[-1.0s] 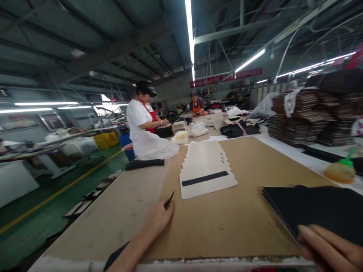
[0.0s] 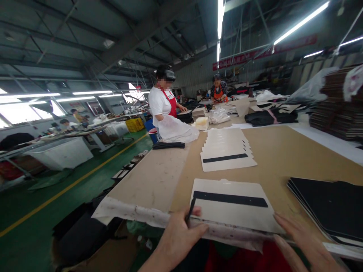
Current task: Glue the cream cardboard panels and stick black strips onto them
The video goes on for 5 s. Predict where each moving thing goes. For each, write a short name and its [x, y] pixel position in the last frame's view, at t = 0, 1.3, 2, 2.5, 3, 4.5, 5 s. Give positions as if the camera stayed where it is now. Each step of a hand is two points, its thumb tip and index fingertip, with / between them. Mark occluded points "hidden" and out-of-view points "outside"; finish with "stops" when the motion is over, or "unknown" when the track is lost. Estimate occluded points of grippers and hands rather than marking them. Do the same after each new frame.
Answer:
bunch of black strips: [191, 212] [225, 221] [220, 220] [216, 232] [174, 205] stops
black strip: hidden hidden [245, 211] [266, 181] [237, 187] [231, 184] [228, 187]
left hand: [204, 224]/[201, 209] [253, 252]/[239, 238] [240, 227]/[246, 243] [224, 233]/[219, 241] [200, 199]/[203, 196] [201, 202]/[201, 185] [199, 202]/[200, 186]

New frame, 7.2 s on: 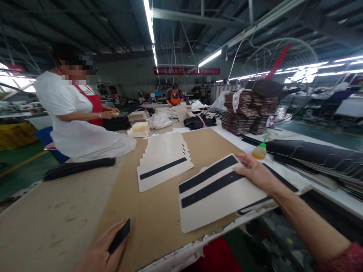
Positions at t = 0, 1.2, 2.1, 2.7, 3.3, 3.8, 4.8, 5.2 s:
cream cardboard panel: [216, 193] [229, 189] stops
cream cardboard panel: [164, 172] [165, 180] [161, 227] stops
bunch of black strips: [119, 238] [141, 201] [139, 267] [146, 264] [146, 254] [149, 252] [140, 251] [140, 248]
black strip: [209, 173] [229, 176] stops
left hand: [123, 236]/[125, 223] [137, 208]/[140, 199] outside/[170, 251] [172, 265]/[168, 262] [140, 235]/[168, 257] [147, 236]/[169, 252] [147, 246]/[166, 257] [150, 235]/[164, 228]
right hand: [234, 170]/[233, 159] [186, 184]/[190, 183] [150, 257]/[147, 232] [159, 248]/[162, 248] [167, 235]/[158, 223] [170, 235]/[161, 222] [166, 237]/[170, 234] [156, 241]/[155, 239]

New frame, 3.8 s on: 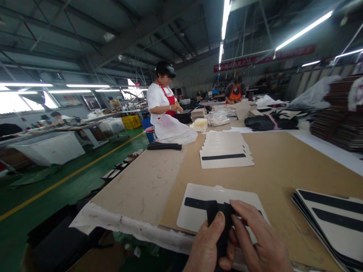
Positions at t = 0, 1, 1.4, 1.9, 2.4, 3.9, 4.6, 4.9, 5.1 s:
bunch of black strips: [219, 224] [213, 219] [208, 217] [216, 232] [154, 217] [162, 213] stops
black strip: hidden hidden [222, 225] [236, 224] [228, 182] [226, 196] [224, 192] stops
left hand: [220, 210]/[234, 237] [221, 218]/[234, 239] [221, 212]/[227, 214] [233, 234]/[232, 228] [183, 209]/[192, 202] [190, 212]/[193, 201] [186, 210]/[193, 203] [183, 210]/[192, 203] [183, 210]/[192, 203]
right hand: [238, 223]/[230, 207] [237, 222]/[239, 222] [230, 220]/[224, 218] [232, 226]/[227, 222] [224, 179]/[228, 183] [204, 189]/[203, 191] [249, 193]/[247, 186] [251, 194]/[252, 192] [252, 195]/[253, 192]

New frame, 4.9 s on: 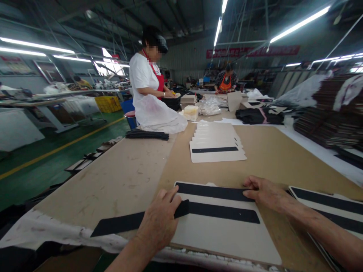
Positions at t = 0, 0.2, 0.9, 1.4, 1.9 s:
bunch of black strips: [139, 221] [139, 220] [139, 220] [148, 214] [135, 223]
left hand: [169, 216]/[179, 205] [169, 216]/[179, 205] [170, 215]/[179, 205] [188, 203]/[195, 187] [177, 209]/[184, 192]
right hand: [245, 193]/[246, 190] [246, 194]/[247, 190] [245, 193]/[247, 191] [242, 199]/[220, 187] [258, 207]/[238, 194]

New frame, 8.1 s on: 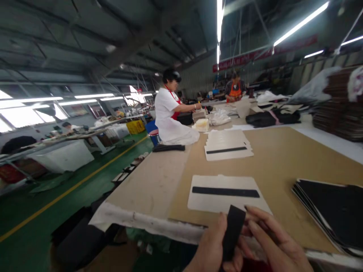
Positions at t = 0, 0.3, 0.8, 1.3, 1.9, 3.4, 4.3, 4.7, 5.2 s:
bunch of black strips: [231, 234] [230, 237] [233, 234] [234, 239] [241, 241] [217, 226] [174, 200] stops
black strip: hidden hidden hidden hidden hidden [231, 227] [228, 184] [226, 184] [224, 182]
left hand: [225, 215]/[248, 249] [222, 213]/[246, 242] [231, 219]/[243, 240] [229, 218]/[241, 239] [238, 225]/[247, 244] [230, 224]/[233, 222] [195, 198]/[199, 193] stops
right hand: [253, 229]/[246, 211] [249, 231]/[240, 213] [250, 228]/[241, 212] [251, 239]/[238, 221] [252, 236]/[244, 221] unknown

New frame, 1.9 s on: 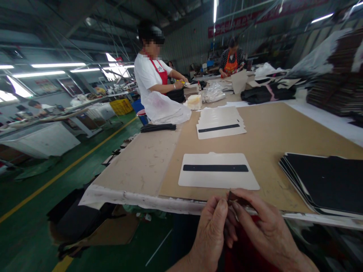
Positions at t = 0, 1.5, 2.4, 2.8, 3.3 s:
bunch of black strips: [227, 212] [205, 200] [163, 178] stops
black strip: hidden [219, 200] [218, 160] [216, 160] [214, 158]
left hand: [226, 199]/[232, 213] [218, 199]/[221, 194] [185, 174]/[189, 170] stops

